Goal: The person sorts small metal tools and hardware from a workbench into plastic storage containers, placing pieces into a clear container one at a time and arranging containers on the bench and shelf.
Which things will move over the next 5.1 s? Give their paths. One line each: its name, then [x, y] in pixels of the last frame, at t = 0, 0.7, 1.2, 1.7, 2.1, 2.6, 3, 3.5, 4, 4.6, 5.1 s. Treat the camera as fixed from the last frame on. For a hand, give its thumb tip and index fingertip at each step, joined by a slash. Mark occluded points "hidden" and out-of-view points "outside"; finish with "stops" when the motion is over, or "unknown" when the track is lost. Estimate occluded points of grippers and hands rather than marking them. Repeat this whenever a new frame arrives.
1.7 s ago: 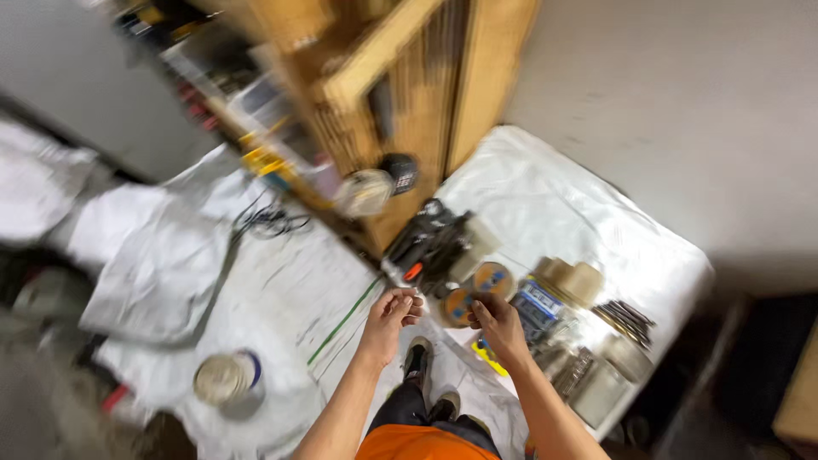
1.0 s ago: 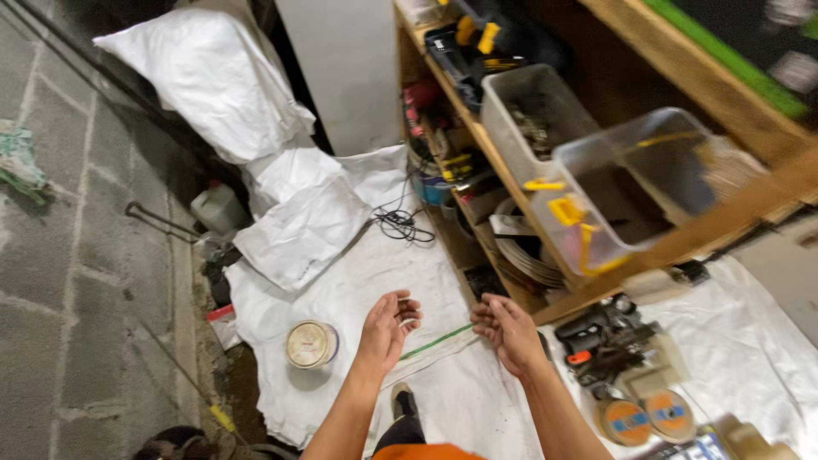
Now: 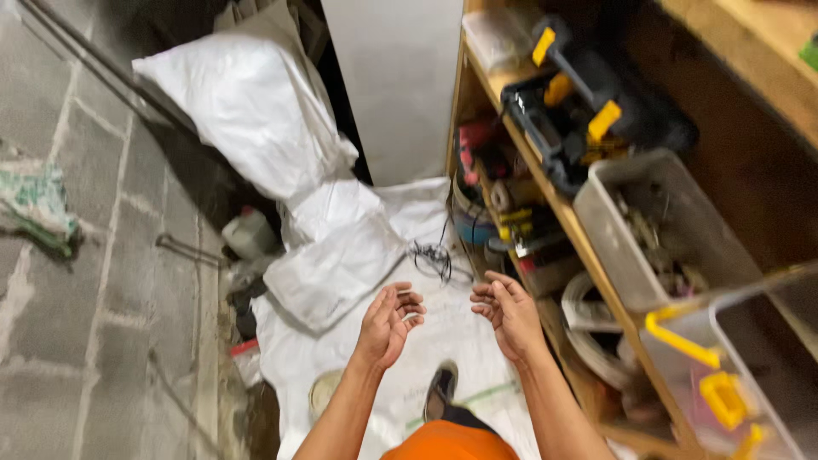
clear lidded plastic container of small metal parts: [492, 41] [492, 41] [492, 41] [492, 41] [492, 41] [462, 66] [454, 62] [433, 106] [469, 212] [536, 434] outside
left hand: [389, 289]/[407, 288] [409, 149]/[425, 153] [408, 97]/[420, 102] [412, 60]/[420, 63] [427, 34]/[424, 32] [436, 36]/[433, 35] [428, 34]/[424, 27] [392, 39]/[418, 55] [483, 147]/[491, 192] [580, 390]/[572, 430] outside
right hand: [496, 283]/[487, 274] [490, 167]/[484, 164] [472, 120]/[468, 119] [456, 69]/[457, 71] [454, 50]/[467, 55] [460, 61]/[469, 67] [456, 57]/[469, 59] [446, 118]/[459, 120] [498, 237]/[508, 230] outside outside

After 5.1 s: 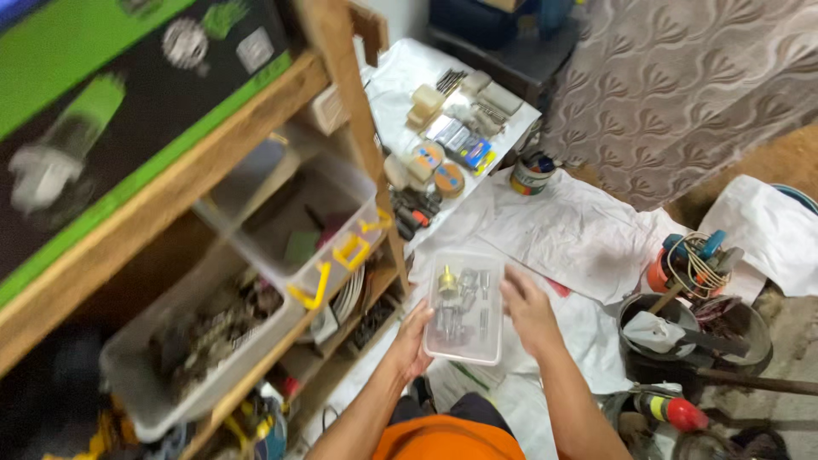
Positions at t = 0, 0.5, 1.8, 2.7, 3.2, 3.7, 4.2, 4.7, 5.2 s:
clear lidded plastic container of small metal parts: [464, 307] [478, 232] [480, 126] [452, 95] [453, 93] [443, 96] [436, 97] [441, 103] [452, 94]
left hand: [432, 310]/[449, 290] [451, 231]/[465, 217] [449, 121]/[484, 111] [428, 95]/[441, 87] [430, 98]/[441, 88] [421, 98]/[433, 90] [411, 97]/[426, 87] [414, 102]/[429, 92] [428, 86]/[442, 79]
right hand: [504, 286]/[505, 270] [507, 236]/[505, 233] [488, 101]/[483, 104] [448, 55]/[448, 62] [445, 54]/[441, 60] [437, 59]/[431, 61] [428, 60]/[427, 63] [423, 75]/[418, 72] [418, 72]/[415, 72]

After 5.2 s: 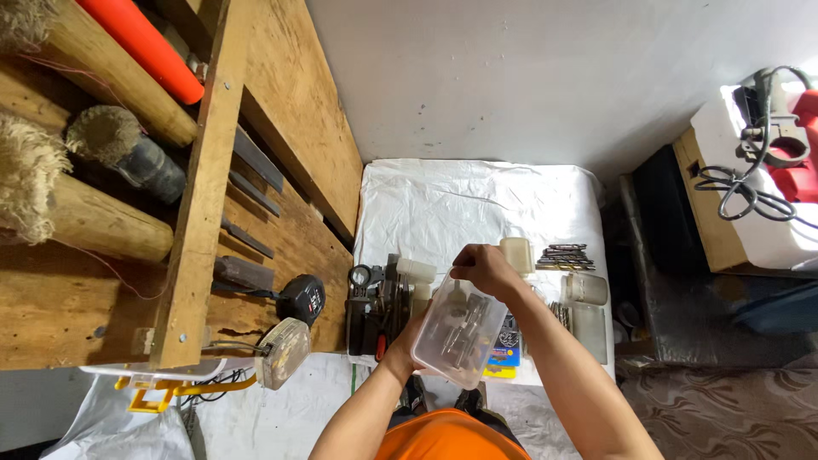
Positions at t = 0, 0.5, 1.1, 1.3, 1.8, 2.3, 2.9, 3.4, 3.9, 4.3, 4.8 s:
left hand: [440, 301]/[466, 306] [448, 305]/[476, 315] [452, 305]/[475, 312] [454, 307]/[477, 311] [449, 303]/[474, 304] [447, 302]/[474, 302] [447, 299]/[477, 305] [446, 297]/[475, 301] [444, 301]/[474, 303] [437, 299]/[466, 299] [426, 296]/[450, 293]
right hand: [454, 274]/[458, 268] [456, 276]/[461, 273] [460, 277]/[468, 274] [461, 277]/[469, 276] [471, 282]/[472, 276] [468, 274]/[472, 269] [461, 270]/[469, 265] [460, 266]/[472, 269] [462, 272]/[465, 267] [468, 270]/[468, 269] [488, 280]/[490, 276]

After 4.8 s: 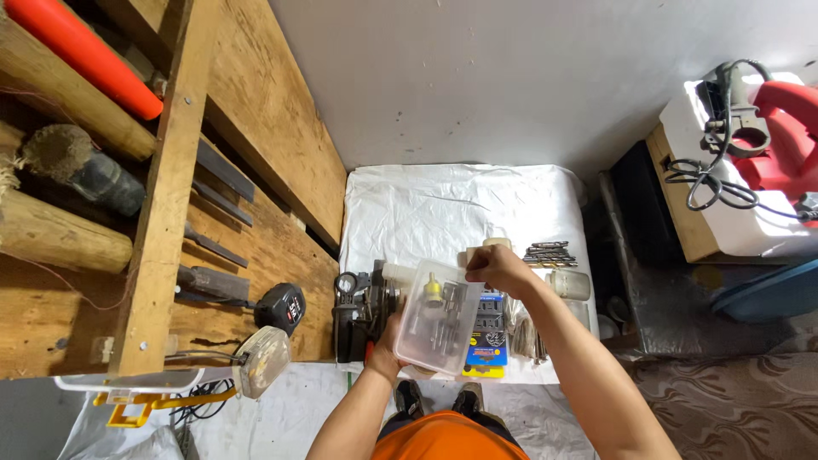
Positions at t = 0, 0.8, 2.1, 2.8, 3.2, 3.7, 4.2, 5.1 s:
clear lidded plastic container of small metal parts: [438, 317] [434, 305] [429, 283] [448, 271] [445, 267] [445, 265] [446, 261] [456, 264]
left hand: [409, 297]/[433, 292] [404, 297]/[426, 283] [400, 275]/[427, 267] [413, 263]/[428, 252] [417, 274]/[402, 246] [442, 282]/[429, 251] [483, 303]/[468, 279] [475, 301]/[465, 295]
right hand: [469, 278]/[471, 274] [462, 274]/[476, 273] [463, 295]/[465, 293] [480, 285]/[488, 280] [488, 291]/[480, 268] [468, 312]/[476, 265] [456, 321]/[479, 265] [491, 276]/[472, 262]

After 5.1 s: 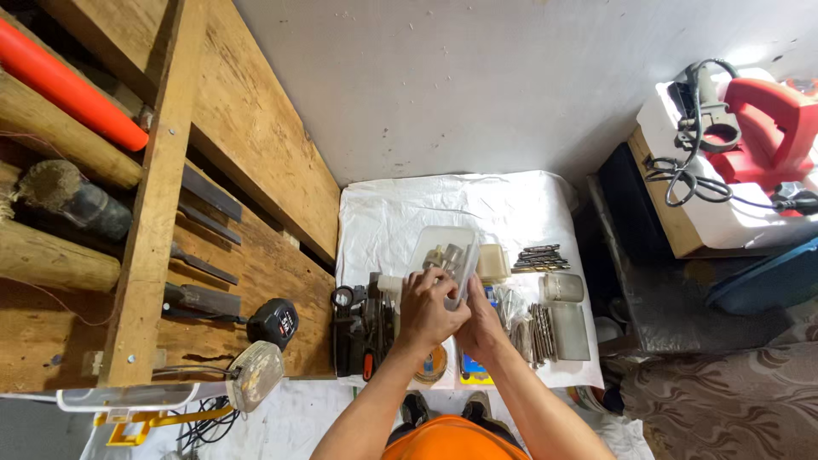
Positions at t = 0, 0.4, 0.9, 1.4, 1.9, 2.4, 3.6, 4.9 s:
left hand: [461, 302]/[452, 297] [460, 299]/[448, 300] [456, 298]/[449, 301] [459, 300]/[453, 298] [458, 303]/[452, 298] [458, 308]/[454, 299] [450, 310]/[450, 297] [452, 321]/[458, 295]
right hand: [475, 277]/[457, 265] [473, 279]/[460, 268] [469, 282]/[461, 263] [464, 296]/[463, 263] [458, 295]/[465, 263] [460, 294]/[477, 259] [453, 296]/[462, 265] [463, 298]/[477, 261]

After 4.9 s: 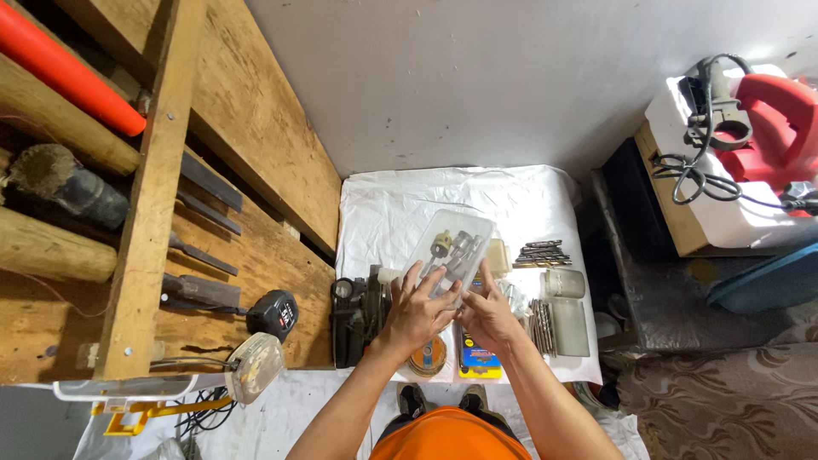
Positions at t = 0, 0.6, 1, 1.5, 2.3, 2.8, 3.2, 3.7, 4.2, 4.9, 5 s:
left hand: [453, 316]/[459, 290] [455, 296]/[451, 280] [448, 297]/[450, 283] [453, 305]/[452, 283] [449, 302]/[451, 286] [441, 304]/[449, 286] [441, 293]/[440, 273] [427, 290]/[416, 269] [415, 296]/[421, 276] [401, 295]/[408, 285] [404, 299]/[413, 282]

